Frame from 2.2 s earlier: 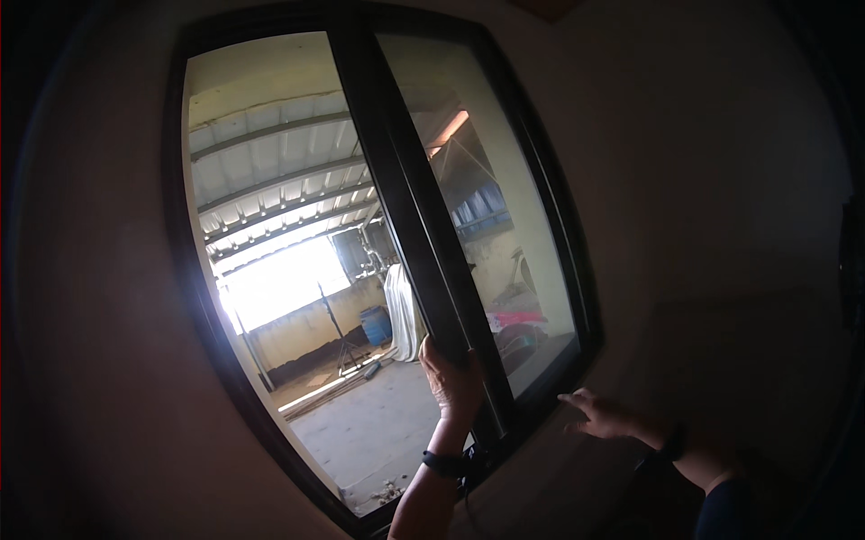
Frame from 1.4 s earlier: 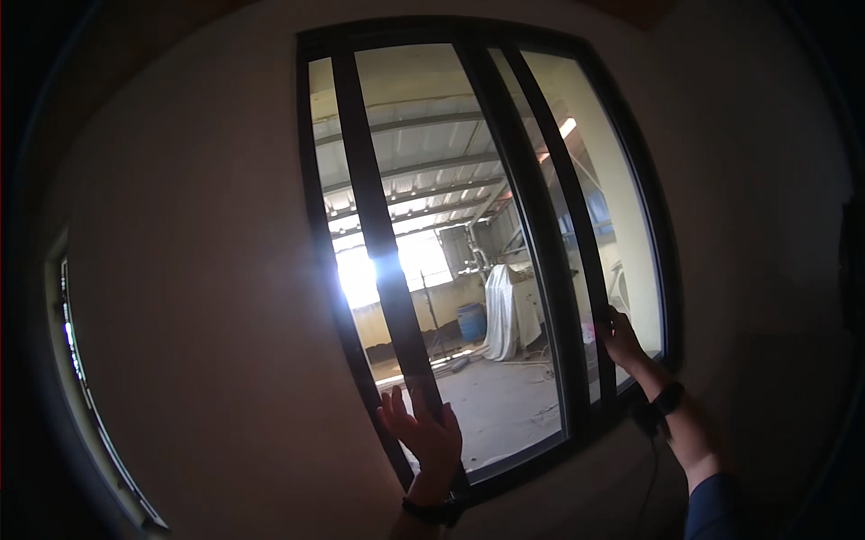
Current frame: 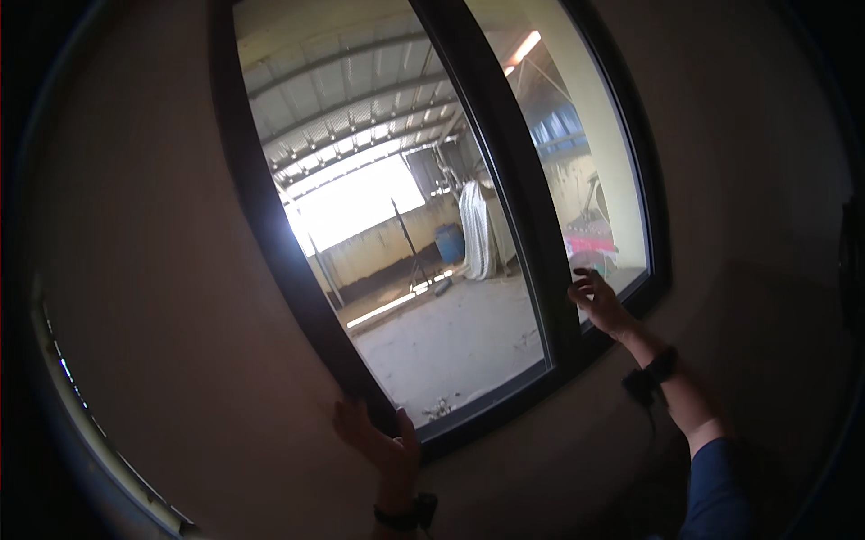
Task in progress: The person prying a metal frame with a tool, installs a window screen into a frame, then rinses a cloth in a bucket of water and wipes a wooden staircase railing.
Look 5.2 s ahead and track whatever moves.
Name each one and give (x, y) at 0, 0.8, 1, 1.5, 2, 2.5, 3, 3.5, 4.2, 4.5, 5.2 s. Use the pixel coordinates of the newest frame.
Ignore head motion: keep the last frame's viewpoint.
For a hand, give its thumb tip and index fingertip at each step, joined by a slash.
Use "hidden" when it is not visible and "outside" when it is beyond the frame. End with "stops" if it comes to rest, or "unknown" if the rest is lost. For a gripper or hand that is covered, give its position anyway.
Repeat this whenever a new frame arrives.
black-framed sliding window screen: (403, 223) (435, 344) (435, 344) (435, 344) (435, 344) (435, 344) (435, 344) (435, 344) hidden hidden hidden
left hand: (399, 414)/(358, 401) (524, 538)/(524, 521) outside/(544, 529) outside outside outside outside outside (635, 534)/(626, 536) (656, 520)/(651, 524) outside
right hand: (569, 292)/(575, 275) outside outside outside outside unknown

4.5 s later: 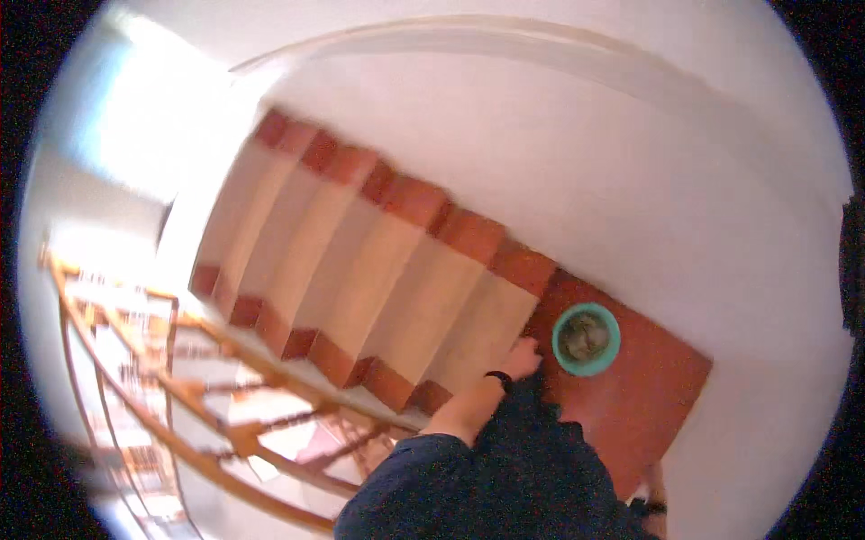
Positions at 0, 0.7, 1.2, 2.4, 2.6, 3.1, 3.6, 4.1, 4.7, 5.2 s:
left hand: (544, 355)/(539, 350) (514, 374)/(501, 373) (578, 378)/(571, 373) (570, 336)/(578, 339) (582, 341)/(578, 343) (582, 343)/(567, 340) (587, 342)/(582, 341) (580, 342)/(563, 337) (571, 335)/(584, 334) (579, 348)/(559, 341)
right hand: (635, 464)/(641, 457) (638, 326)/(631, 312) (607, 354)/(600, 342) (575, 345)/(578, 345) (582, 329)/(589, 318) (595, 334)/(591, 322) (581, 335)/(587, 327) (596, 341)/(595, 332) (563, 345)/(568, 343) (588, 341)/(587, 327)

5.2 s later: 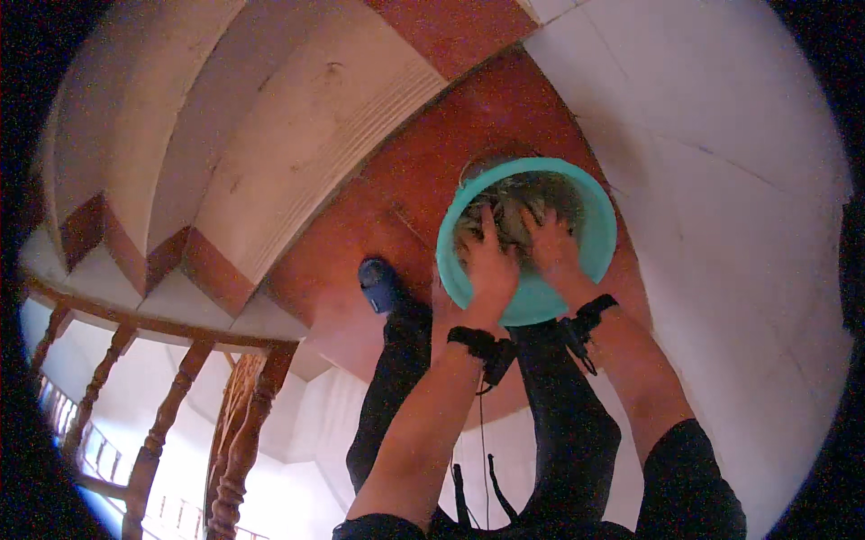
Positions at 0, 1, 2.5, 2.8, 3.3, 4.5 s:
beige cleaning cloth: (514, 223) (522, 223) (564, 380) (600, 477) (588, 338) hidden
left hand: (506, 244)/(472, 211) (507, 244)/(474, 218) (558, 437)/(569, 419) (589, 500)/(625, 449) (591, 259)/(573, 252) unknown
right hand: (527, 233)/(538, 206) (551, 216)/(556, 189) (603, 289)/(526, 295) (639, 315)/(548, 327) (554, 385)/(555, 287) unknown

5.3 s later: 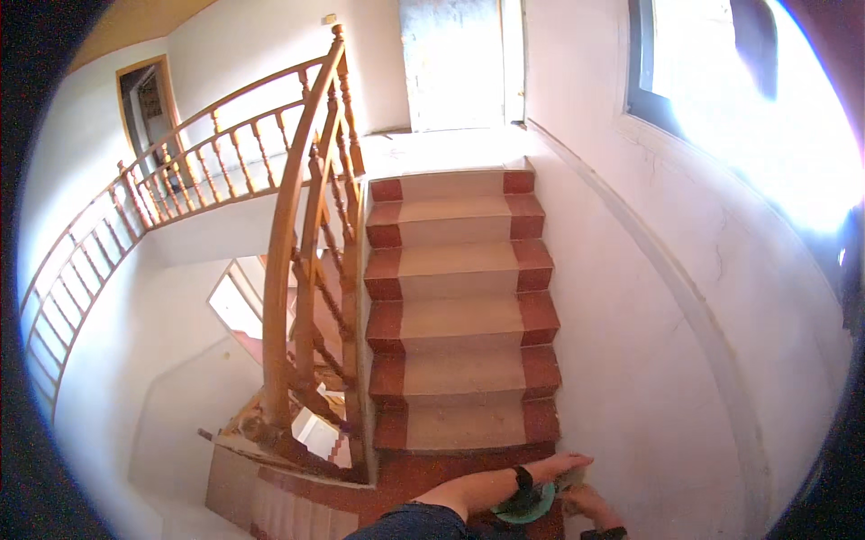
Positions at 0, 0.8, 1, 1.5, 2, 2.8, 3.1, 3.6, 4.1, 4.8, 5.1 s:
beige cleaning cloth: (572, 483) (582, 468) (575, 472) (576, 468) (565, 444) (471, 410) (444, 397) (428, 333) (430, 239) (455, 168) (429, 162)
left hand: (586, 461)/(584, 461) (604, 447)/(605, 442) (589, 445)/(589, 443) (583, 440)/(583, 435) (561, 416)/(559, 425) (468, 409)/(462, 392) (424, 377)/(441, 383) (415, 320)/(415, 326) (410, 238)/(399, 236) (429, 183)/(431, 191) (437, 157)/(444, 170)
right hand: (557, 496)/(562, 488) (571, 475)/(570, 475) (557, 477)/(562, 483) (558, 472)/(572, 468) (556, 457)/(573, 442) (504, 392)/(500, 396) (469, 386)/(464, 389) (423, 337)/(421, 333) (445, 238)/(441, 240) (451, 169)/(454, 179) (435, 150)/(430, 161)

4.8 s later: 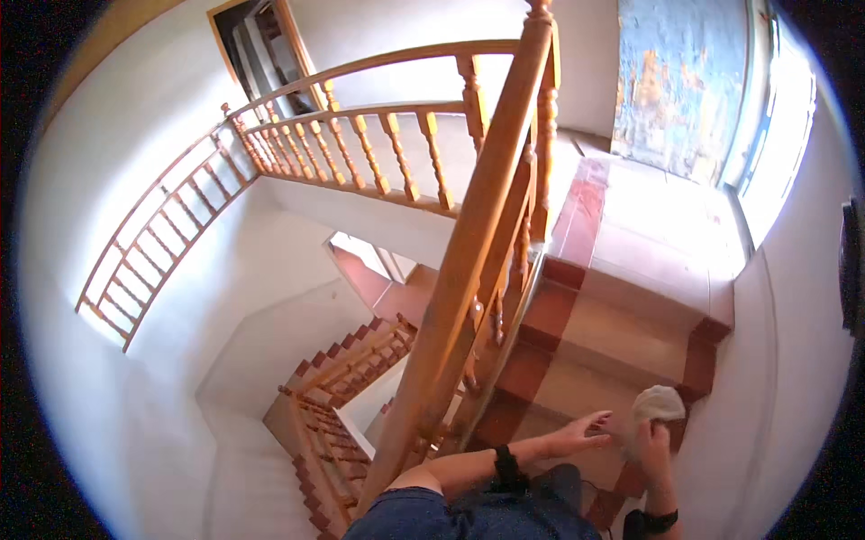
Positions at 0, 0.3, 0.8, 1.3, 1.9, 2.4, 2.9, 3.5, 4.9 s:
beige cleaning cloth: (650, 414) (628, 392) (685, 318) (650, 243) (696, 158) (697, 104) (658, 65) (587, 26) (394, 25)
left hand: (607, 439)/(608, 416) (640, 406)/(639, 400) (649, 326)/(643, 331) (637, 228)/(653, 249) (721, 163)/(703, 167) (692, 66)/(709, 83) (630, 56)/(637, 66) (564, 41)/(563, 49) (405, 16)/(401, 21)
right hand: (644, 423)/(640, 425) (646, 390)/(632, 389) (690, 299)/(679, 309) (686, 186)/(664, 197) (720, 177)/(701, 178) (695, 102)/(689, 102) (657, 71)/(652, 72) (583, 21)/(579, 26) (402, 24)/(399, 32)

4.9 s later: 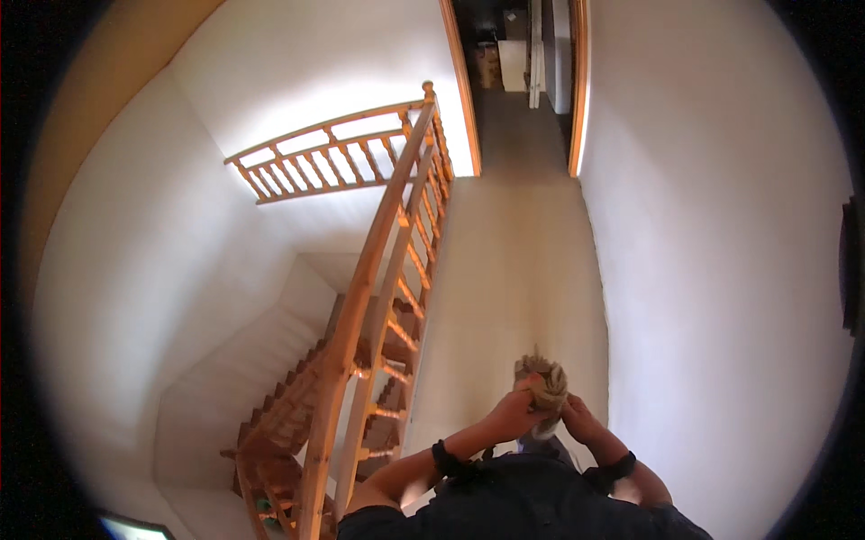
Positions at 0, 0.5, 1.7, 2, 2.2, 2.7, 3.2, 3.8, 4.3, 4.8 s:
beige cleaning cloth: (541, 390) (541, 281) (521, 144) (498, 149) (483, 145) (449, 102) (426, 90) (422, 111) (397, 114) (351, 128)
left hand: (553, 419)/(552, 404) (512, 268)/(513, 265) (505, 147)/(496, 149) (481, 146)/(476, 152) (467, 144)/(463, 151) (445, 114)/(441, 120) (424, 104)/(414, 110) (412, 138)/(402, 138) (415, 142)/(404, 148) (420, 142)/(409, 148)
right hand: (558, 399)/(543, 396) (559, 255)/(557, 259) (536, 132)/(535, 137) (511, 139)/(512, 144) (496, 134)/(499, 138) (449, 86)/(449, 87) (423, 103)/(419, 91) (413, 109)/(414, 111) (396, 123)/(391, 116) (351, 130)/(340, 125)

